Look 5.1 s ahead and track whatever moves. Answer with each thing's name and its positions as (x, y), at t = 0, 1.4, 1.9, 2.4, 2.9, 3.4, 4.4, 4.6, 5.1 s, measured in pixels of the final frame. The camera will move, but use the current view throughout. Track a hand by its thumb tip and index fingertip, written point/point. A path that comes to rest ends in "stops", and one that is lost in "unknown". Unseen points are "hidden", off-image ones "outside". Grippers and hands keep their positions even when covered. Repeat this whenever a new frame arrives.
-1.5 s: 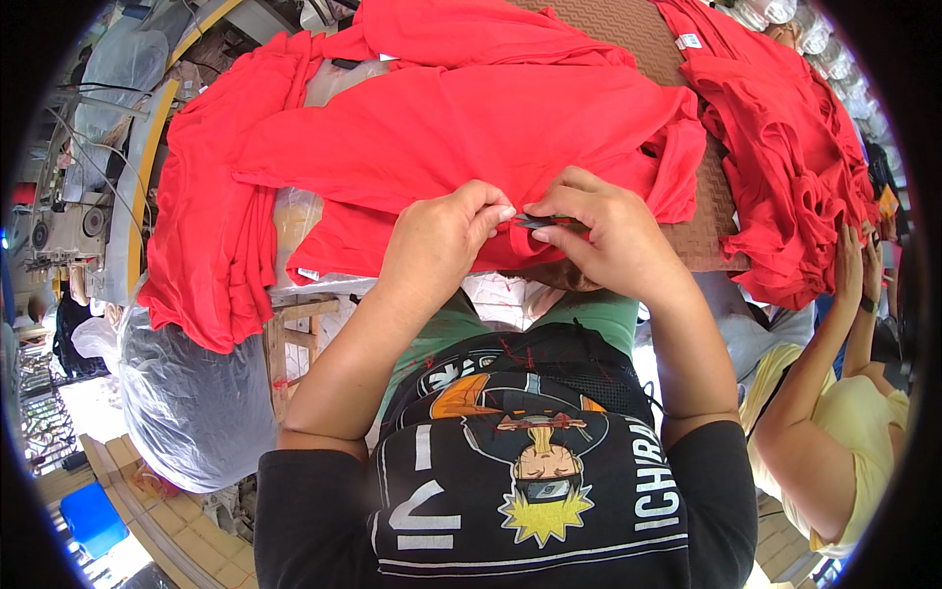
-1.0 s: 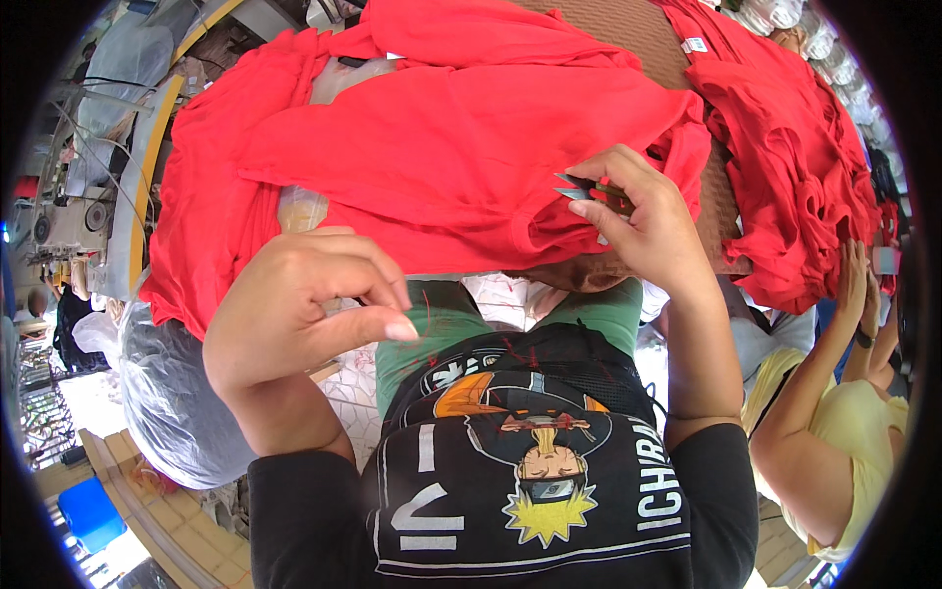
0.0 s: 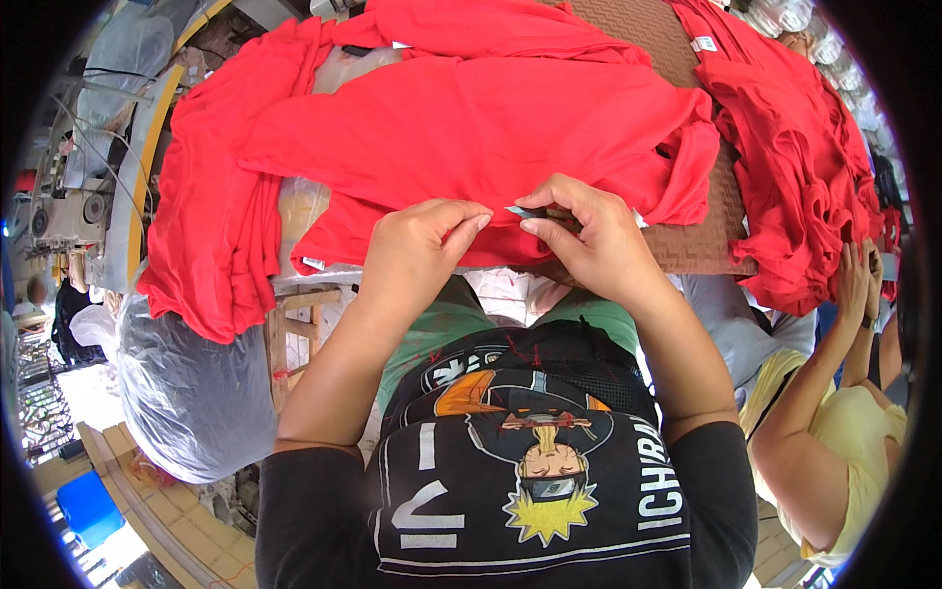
thread snips: (542, 215) (557, 217) (548, 218) (550, 220) (546, 217) (549, 210) (530, 218) (601, 177) (580, 229)
left hand: (478, 221)/(476, 213) (499, 228)/(496, 208) (495, 237)/(491, 225) (495, 216)/(489, 212) (497, 215)/(487, 208) (496, 209)/(485, 204) (488, 214)/(481, 209) (451, 306)/(438, 304) (530, 248)/(525, 217)
right hand: (531, 226)/(532, 207) (543, 231)/(543, 206) (539, 231)/(538, 207) (543, 230)/(542, 212) (538, 229)/(535, 211) (542, 223)/(539, 204) (526, 227)/(524, 207) (579, 191)/(582, 165) (547, 240)/(548, 229)

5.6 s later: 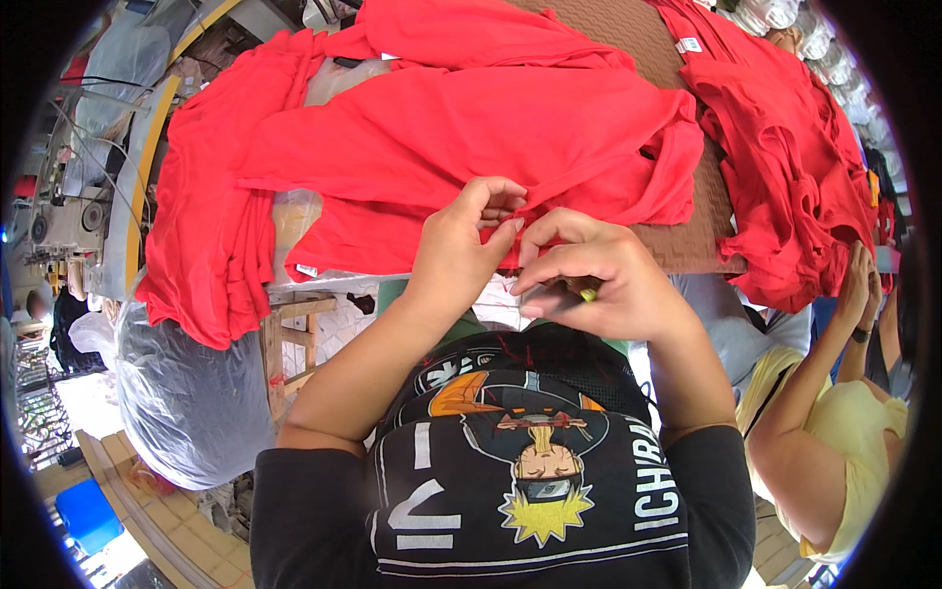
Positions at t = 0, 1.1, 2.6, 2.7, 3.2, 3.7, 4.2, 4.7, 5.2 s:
thread snips: (580, 289) (554, 229) (573, 258) (616, 244) (645, 222) (662, 207) (673, 198) hidden (688, 160)
red long-sleeved shirt: (478, 152) (479, 157) (485, 172) (484, 178) (458, 152) (441, 174) (481, 168) (473, 52) (453, 153)
left hand: (517, 226)/(515, 189) (493, 203)/(507, 210) (500, 283)/(495, 269) (482, 273)/(464, 257) (286, 26)/(267, 8) (376, 77)/(379, 53) (448, 95)/(438, 88) unknown
right hand: (540, 285)/(523, 255) (558, 242)/(554, 214) (579, 271)/(574, 242) (613, 262)/(615, 228) outside outside (649, 206)/(667, 195) unknown

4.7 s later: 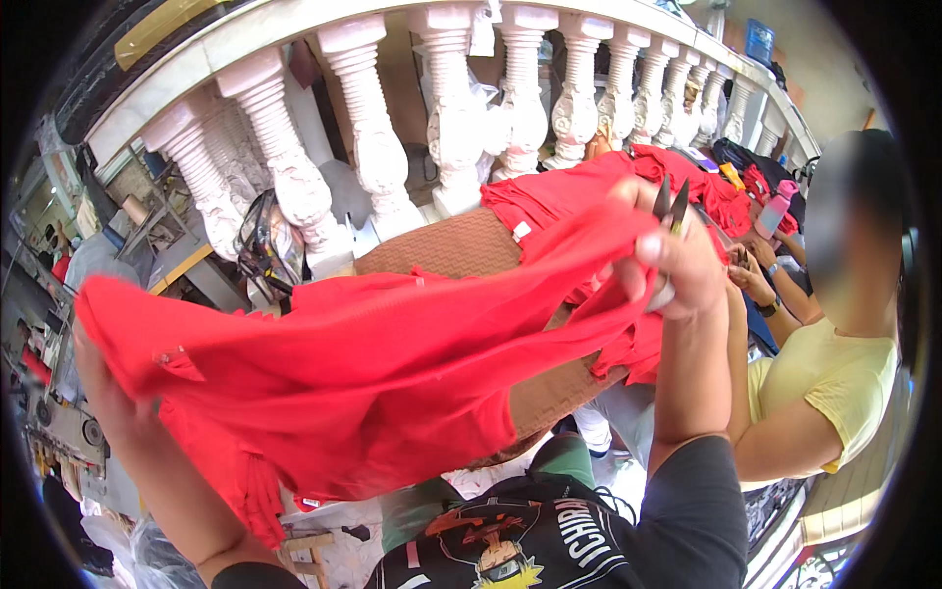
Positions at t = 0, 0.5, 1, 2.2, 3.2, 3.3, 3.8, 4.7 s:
thread snips: (671, 215) (559, 320) hidden (581, 324) stops
red long-sleeved shirt: (368, 375) (391, 395) (343, 375) (330, 351) (419, 366) (399, 374) (305, 448) (222, 440)
left hand: (100, 310)/(114, 267) (281, 380)/(308, 383) (185, 342)/(197, 324) (94, 257)/(112, 242) (338, 447)/(319, 441) (314, 427)/(308, 416) (123, 467)/(131, 445) (369, 449)/(363, 442)
right hand: (637, 242)/(602, 224) (548, 333)/(556, 317) (474, 356)/(470, 353) (516, 221)/(502, 222) (547, 373)/(567, 375) (525, 334)/(532, 341) (490, 159)/(451, 164) (559, 293)/(548, 271)

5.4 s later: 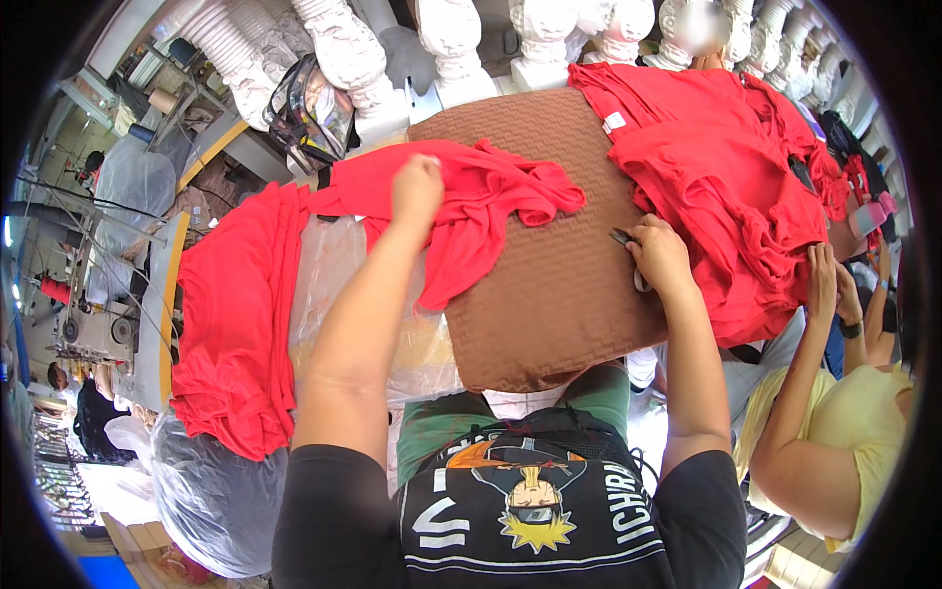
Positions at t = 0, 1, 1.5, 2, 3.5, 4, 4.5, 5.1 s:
thread snips: (626, 240) hidden hidden hidden hidden hidden hidden (720, 286)
red long-sleeved shirt: (464, 199) (398, 208) (359, 159) (324, 45) (514, 200) (470, 205) (353, 41) (492, 269)
left hand: (435, 159)/(433, 165) (197, 203)/(202, 180) (91, 229)/(106, 198) (51, 195)/(51, 171) outside unknown
right hand: (633, 244)/(634, 235) (611, 107)/(618, 86) unknown

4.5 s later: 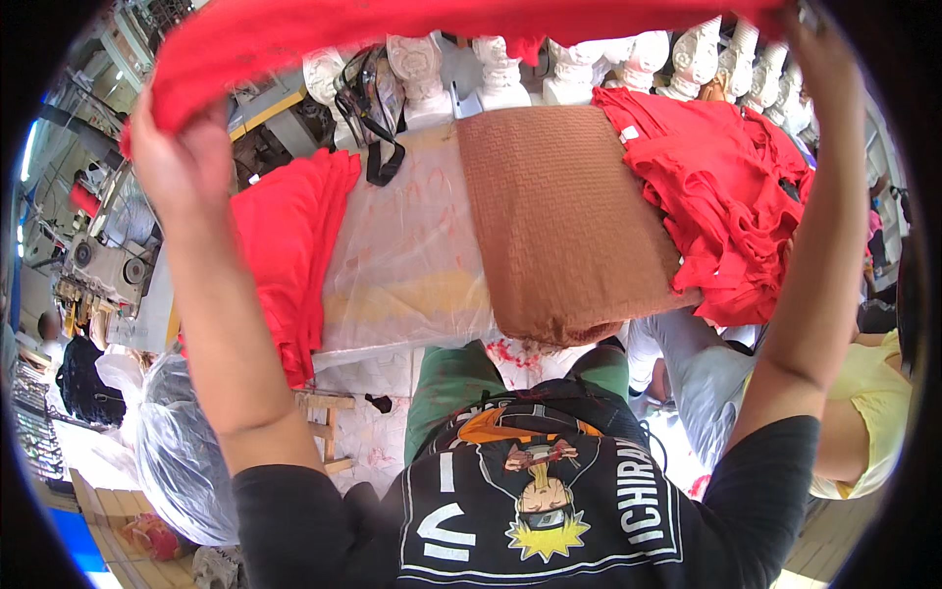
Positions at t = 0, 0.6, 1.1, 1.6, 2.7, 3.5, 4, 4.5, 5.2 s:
thread snips: hidden (705, 246) (673, 270) (689, 293) (602, 293) (580, 292) (581, 296) (576, 295) (584, 307)
red long-sleeved shirt: (442, 18) (517, 222) (515, 229) (518, 227) (484, 234) (486, 242) (482, 242) (484, 244) (489, 238)
left hand: (138, 93)/(158, 60) (516, 298)/(517, 270) (557, 328)/(561, 310) (545, 292)/(545, 282) (545, 298)/(539, 287) (555, 302)/(550, 286) (547, 288)/(545, 285) (550, 285)/(547, 284) (508, 310)/(509, 305)

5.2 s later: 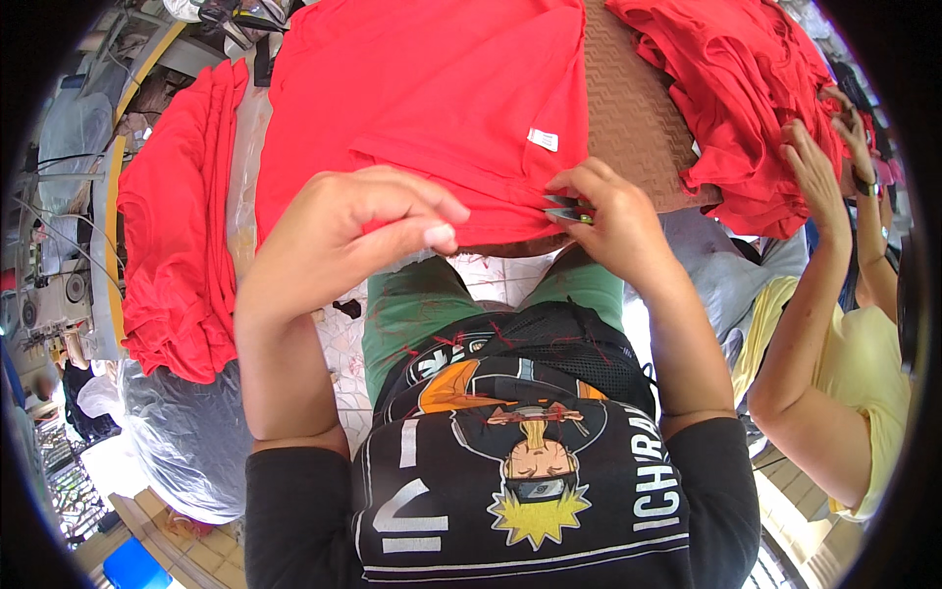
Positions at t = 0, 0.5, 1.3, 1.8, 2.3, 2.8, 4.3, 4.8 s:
thread snips: (571, 211) (593, 178) (602, 185) (601, 185) (587, 165) (552, 202) (542, 197) (606, 163)
red long-sleeved shirt: (424, 121) (419, 104) (414, 124) (413, 122) (407, 125) (409, 127) (407, 127) (416, 97)
left hand: (440, 245)/(446, 233) (463, 137)/(462, 135) (520, 206)/(513, 173) (501, 179)/(499, 173) (501, 184)/(504, 167) (506, 180)/(503, 174) (498, 162)/(500, 168) (483, 203)/(486, 217)
right hand: (567, 215)/(564, 190) (556, 181)/(570, 156) (569, 185)/(578, 196) (568, 185)/(579, 194) (572, 180)/(584, 145) (551, 210)/(544, 191) (544, 206)/(540, 187) (595, 174)/(595, 153)

